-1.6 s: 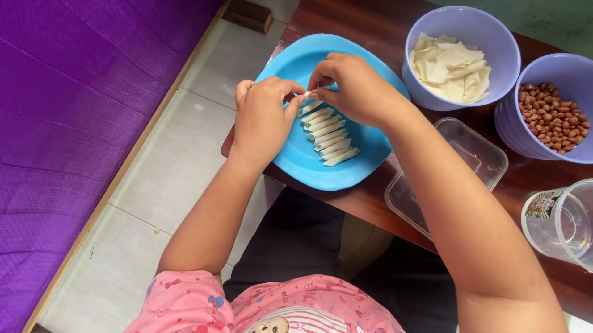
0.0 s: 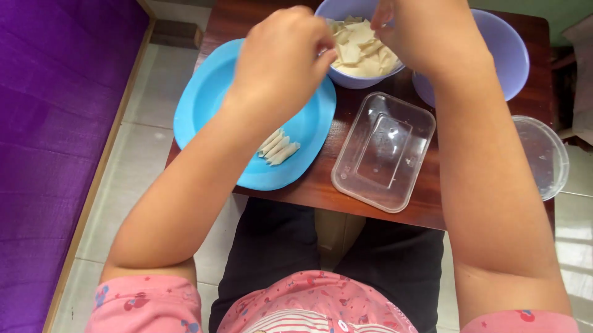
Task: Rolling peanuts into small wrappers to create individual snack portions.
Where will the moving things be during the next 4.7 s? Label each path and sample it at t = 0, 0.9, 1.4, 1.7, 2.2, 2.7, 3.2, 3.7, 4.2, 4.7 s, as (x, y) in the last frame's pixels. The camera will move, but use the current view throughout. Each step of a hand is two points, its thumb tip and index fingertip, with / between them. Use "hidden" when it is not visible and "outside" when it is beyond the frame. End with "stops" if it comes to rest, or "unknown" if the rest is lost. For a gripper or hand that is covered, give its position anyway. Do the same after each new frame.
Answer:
small square pastry wrapper: hidden hidden (372, 31) (408, 101) (401, 166) (402, 168) (399, 167) (400, 167) (407, 166) (407, 166)
clear rectangular plastic lid: (384, 152) (384, 152) (384, 152) (384, 152) (397, 149) (400, 152) (399, 152) (400, 152) (414, 154) (414, 154)
left hand: (328, 54)/(321, 56) (358, 35)/(365, 33) (365, 41)/(360, 23) (401, 111)/(421, 100) (391, 191)/(396, 139) (392, 182)/(393, 158) (391, 179)/(393, 161) (389, 181)/(392, 166) (447, 180)/(449, 163) (450, 79)/(456, 76)
right hand: (390, 36)/(376, 28) (401, 47)/(382, 26) (385, 33)/(383, 25) (413, 109)/(415, 107) (405, 172)/(406, 168) (417, 173)/(411, 156) (401, 176)/(407, 167) (400, 179)/(406, 171) (474, 153)/(472, 148) (472, 79)/(470, 93)

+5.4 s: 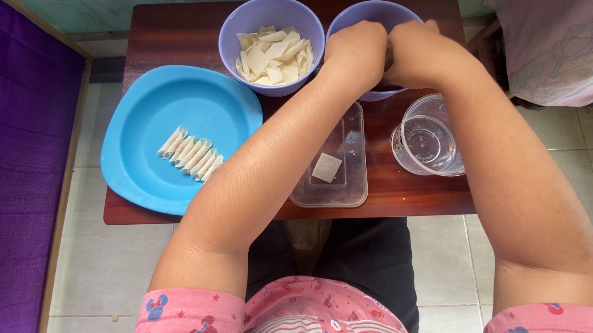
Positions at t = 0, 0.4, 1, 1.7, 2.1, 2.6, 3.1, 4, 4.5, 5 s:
left hand: (366, 61)/(374, 61) (403, 76)/(399, 35) (321, 184)/(329, 140) (315, 178)/(327, 140) (315, 178)/(329, 150) (317, 179)/(326, 169) (320, 176)/(323, 168) (322, 179)/(321, 176) stops
right hand: (382, 69)/(392, 83) (411, 95)/(401, 78) (329, 179)/(327, 170) (331, 179)/(329, 172) (329, 179)/(330, 174) (330, 176)/(329, 171) (328, 178)/(327, 172) (328, 179)/(327, 174) (326, 185)/(325, 172) (329, 180)/(326, 176)

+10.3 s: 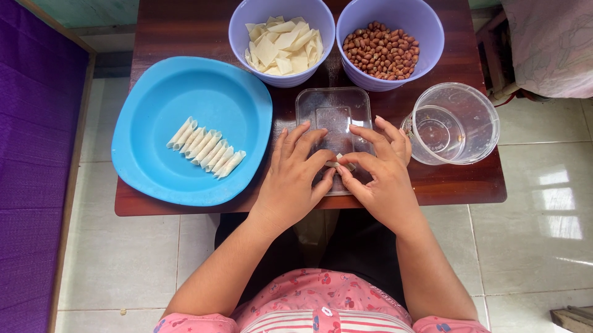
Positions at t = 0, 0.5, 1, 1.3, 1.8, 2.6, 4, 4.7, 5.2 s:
right hand: (339, 168)/(343, 164) (338, 171)/(346, 164) (339, 171)/(346, 165) (341, 169)/(345, 163) (340, 167)/(343, 161) (340, 171)/(338, 164) (424, 145)/(435, 163) (360, 169)/(339, 160) (357, 169)/(332, 165)

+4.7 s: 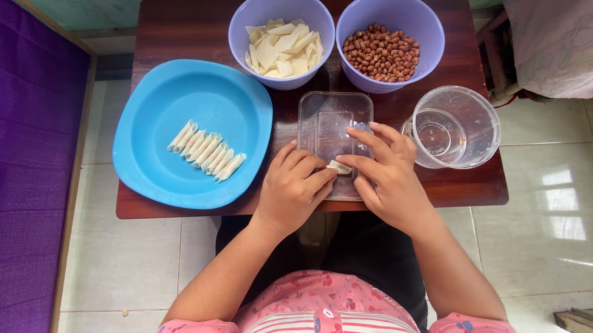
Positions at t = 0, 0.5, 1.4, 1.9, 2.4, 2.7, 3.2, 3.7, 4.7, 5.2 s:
left hand: (331, 172)/(333, 172) (330, 173)/(332, 173) (332, 171)/(332, 172) (332, 170)/(332, 172) (334, 174)/(331, 164) (330, 170)/(330, 164) (333, 172)/(329, 158) (332, 172)/(331, 161) (332, 170)/(326, 165) (329, 171)/(327, 166)
right hand: (361, 171)/(340, 163) (358, 171)/(333, 167) (355, 174)/(331, 166) (339, 177)/(338, 171) (340, 173)/(340, 171) (341, 172)/(339, 169) (341, 168)/(341, 163) (342, 166)/(340, 160) (342, 173)/(342, 158) (348, 163)/(344, 158)

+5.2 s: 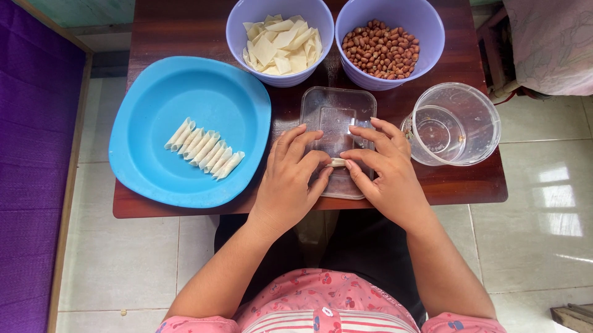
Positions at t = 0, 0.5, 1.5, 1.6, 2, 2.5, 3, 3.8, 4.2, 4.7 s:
left hand: (328, 170)/(325, 164) (328, 174)/(330, 172) (333, 175)/(329, 173) (333, 175)/(329, 173) (334, 175)/(327, 176) (335, 176)/(330, 175) (336, 178)/(330, 174) (331, 173)/(339, 159) (330, 174)/(333, 160) (334, 174)/(333, 171)
right hand: (347, 161)/(343, 156) (350, 160)/(350, 157) (339, 177)/(338, 167) (338, 177)/(337, 169) (340, 172)/(334, 166) (340, 176)/(337, 158) (342, 174)/(337, 163) (345, 166)/(345, 154) (344, 163)/(344, 155) (341, 168)/(339, 162)

